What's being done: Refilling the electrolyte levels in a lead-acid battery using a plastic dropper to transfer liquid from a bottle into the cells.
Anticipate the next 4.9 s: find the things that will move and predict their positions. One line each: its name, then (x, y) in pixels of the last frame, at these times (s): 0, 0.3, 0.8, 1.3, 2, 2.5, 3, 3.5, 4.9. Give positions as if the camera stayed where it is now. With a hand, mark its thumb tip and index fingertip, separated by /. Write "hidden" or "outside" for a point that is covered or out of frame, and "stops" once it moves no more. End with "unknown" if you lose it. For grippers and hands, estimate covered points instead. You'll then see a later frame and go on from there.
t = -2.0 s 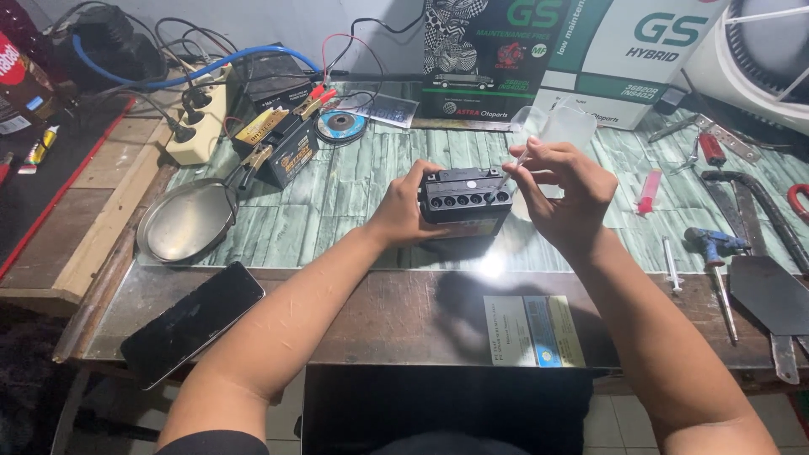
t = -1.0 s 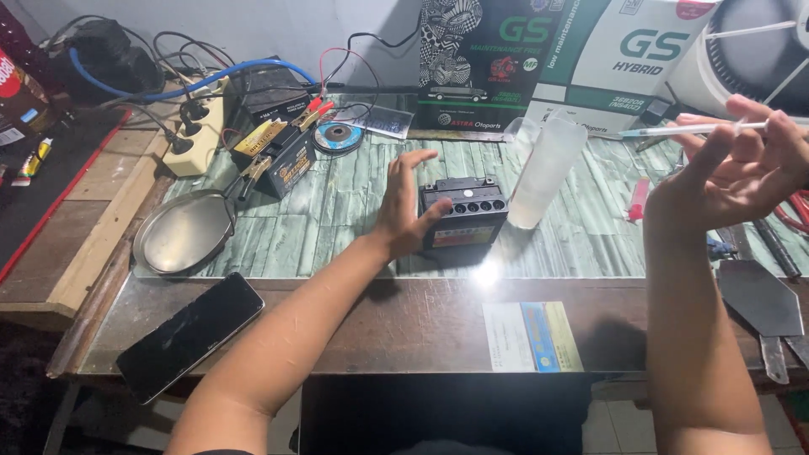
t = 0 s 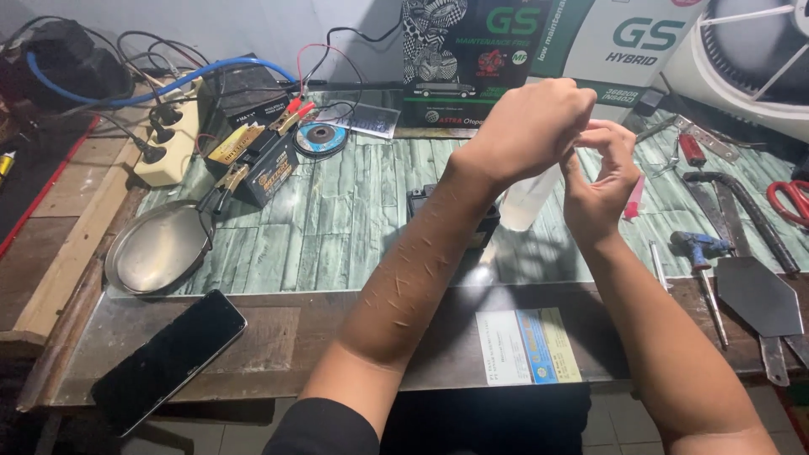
thin clear plastic syringe: (565, 154) (568, 151) (569, 151) (576, 144) (581, 140) (583, 142) (585, 143) (623, 132) (644, 158)
left hand: (570, 127)/(565, 124) (569, 122)/(567, 125) (572, 113)/(573, 117) (581, 109)/(593, 102) (593, 92)/(609, 82) (586, 90)/(616, 81) (593, 82)/(624, 81) (653, 122)/(682, 96) (686, 163)/(646, 132)
right hand: (562, 142)/(570, 147) (563, 141)/(575, 143) (562, 140)/(577, 143) (558, 143)/(572, 146) (555, 142)/(572, 148) (556, 142)/(570, 152) (564, 137)/(575, 153) (600, 143)/(601, 158) (584, 170)/(610, 156)

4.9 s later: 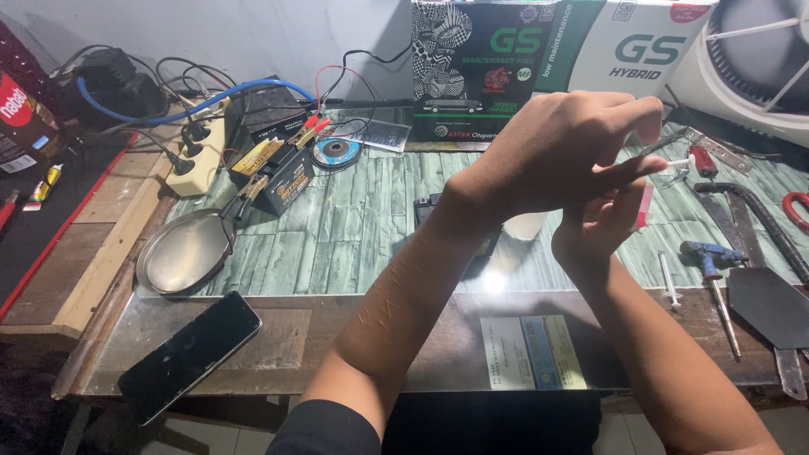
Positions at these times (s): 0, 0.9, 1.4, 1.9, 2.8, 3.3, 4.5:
thin clear plastic syringe: (642, 169) (571, 170) (528, 174) (514, 168) (510, 177) (511, 181) (544, 189)
left hand: (669, 171)/(635, 143) (543, 69)/(529, 81) (598, 101)/(564, 109) (552, 94)/(550, 127) (552, 111)/(517, 187) (546, 131)/(525, 190) (587, 181)/(579, 178)
right hand: (585, 182)/(609, 167) (561, 176)/(570, 175) (514, 186)/(536, 158) (502, 194)/(514, 168) (501, 196)/(507, 199) (498, 191)/(506, 199) (533, 186)/(546, 175)

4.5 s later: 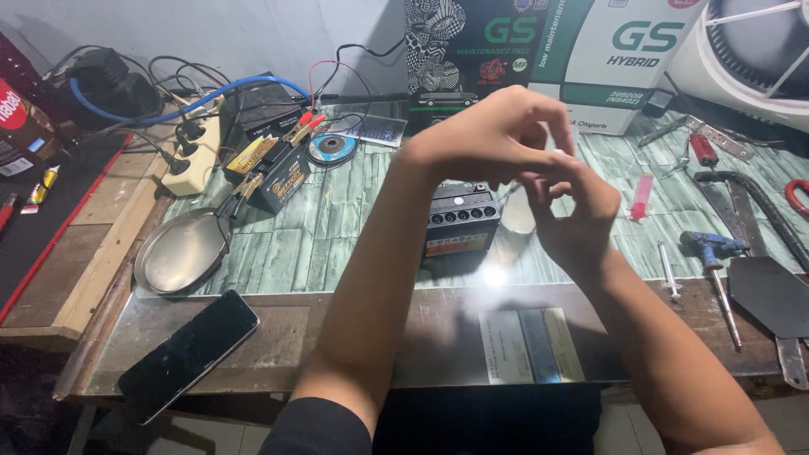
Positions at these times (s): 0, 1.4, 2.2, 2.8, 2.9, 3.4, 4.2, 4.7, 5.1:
thin clear plastic syringe: (536, 177) (560, 155) (562, 144) (569, 137) (568, 138) (577, 128) (587, 125) (680, 126) (541, 185)
left hand: (578, 167)/(570, 165) (577, 122)/(571, 125) (574, 126)/(584, 108) (574, 120)/(597, 87) (577, 116)/(597, 86) (588, 105)/(600, 81) (598, 103)/(602, 86) (530, 39)/(524, 18) (420, 10)/(457, 45)
right hand: (525, 174)/(538, 163) (567, 138)/(570, 140) (563, 131)/(572, 140) (562, 139)/(568, 147) (561, 140)/(569, 148) (562, 144)/(567, 151) (557, 147)/(569, 159) (673, 129)/(678, 134) (534, 191)/(542, 188)

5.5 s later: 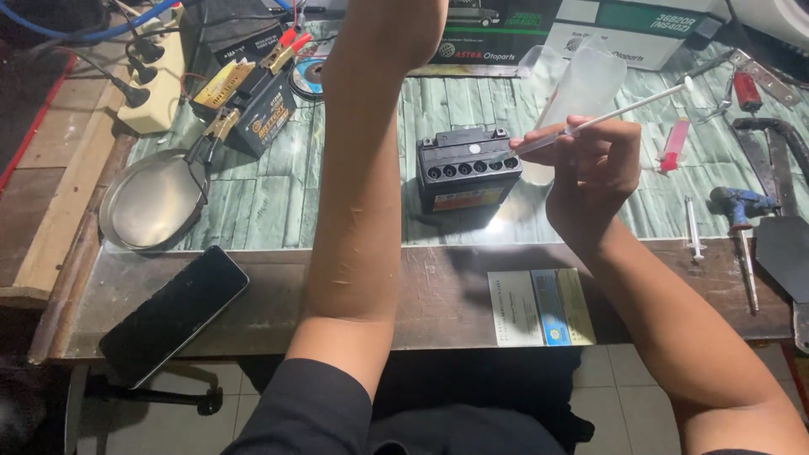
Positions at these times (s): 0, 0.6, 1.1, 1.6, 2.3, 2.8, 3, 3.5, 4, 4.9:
thin clear plastic syringe: (579, 128) (544, 113) (486, 99) (482, 110) (499, 118) (483, 109) (480, 107) (484, 120) (478, 127) (467, 140)
left hand: (432, 25)/(461, 25) outside/(491, 25) outside/(517, 27) outside/(512, 72) (541, 16)/(534, 109) (510, 28)/(493, 107) (507, 30)/(481, 129) (507, 41)/(521, 122) (492, 69)/(503, 115) (492, 98)/(495, 137)
right hand: (565, 140)/(567, 120) (524, 132)/(541, 104) (467, 135)/(510, 87) (465, 147)/(500, 110) (529, 60)/outside (495, 97)/(444, 37) (478, 95)/(441, 36) (468, 84)/(434, 51) (450, 101)/(430, 74) (486, 121)/(469, 104)

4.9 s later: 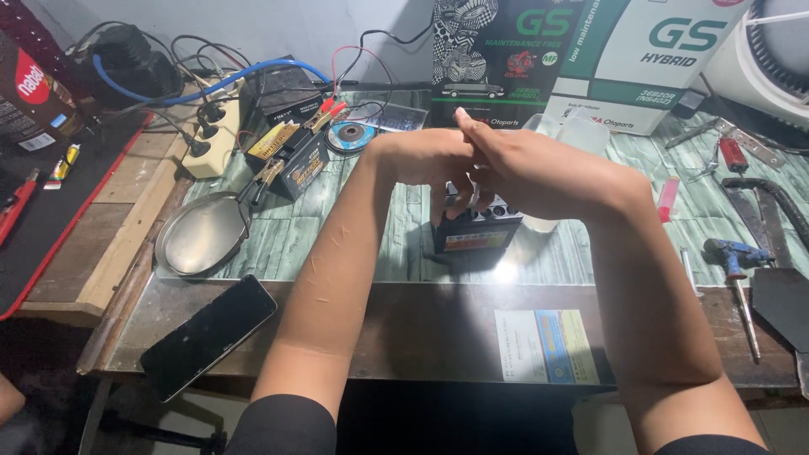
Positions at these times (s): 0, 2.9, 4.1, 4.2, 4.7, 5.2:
thin clear plastic syringe: (475, 191) (655, 56) (598, 129) (597, 128) (598, 124) (591, 125)
left hand: (496, 157)/(500, 189) outside (612, 136)/(597, 124) (613, 136)/(596, 124) (595, 140)/(589, 128) (589, 145)/(586, 133)
right hand: (491, 175)/(477, 162) (659, 18)/(710, 4) (613, 119)/(621, 112) (606, 120)/(620, 109) (603, 107)/(625, 97) (604, 89)/(628, 73)

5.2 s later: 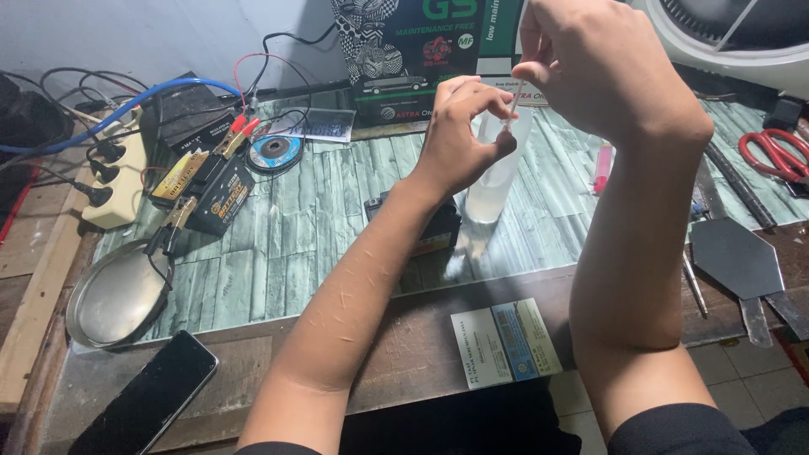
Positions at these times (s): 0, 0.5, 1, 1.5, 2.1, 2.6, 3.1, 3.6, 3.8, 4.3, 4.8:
thin clear plastic syringe: (512, 114) (509, 111) (513, 107) (460, 45) (443, 136) (441, 142) (438, 143) (436, 148) (435, 147) (433, 149) (415, 175)
left hand: (514, 134)/(509, 121) (510, 133)/(512, 120) (515, 124)/(511, 106) (478, 70)/(455, 37) (447, 178)/(448, 153) (444, 175)/(441, 152) (442, 174)/(438, 154) (441, 177)/(439, 160) (442, 176)/(439, 157) (437, 180)/(436, 166) (427, 199)/(417, 193)
right hand: (518, 74)/(538, 55) (512, 56)/(537, 38) (505, 37)/(543, 47) (493, 85)/(515, 37) (459, 112)/(460, 99) (458, 108)/(459, 98) (459, 106)/(455, 96) (450, 108)/(450, 96) (447, 105)/(450, 95) (442, 112)/(445, 101) (414, 148)/(427, 134)

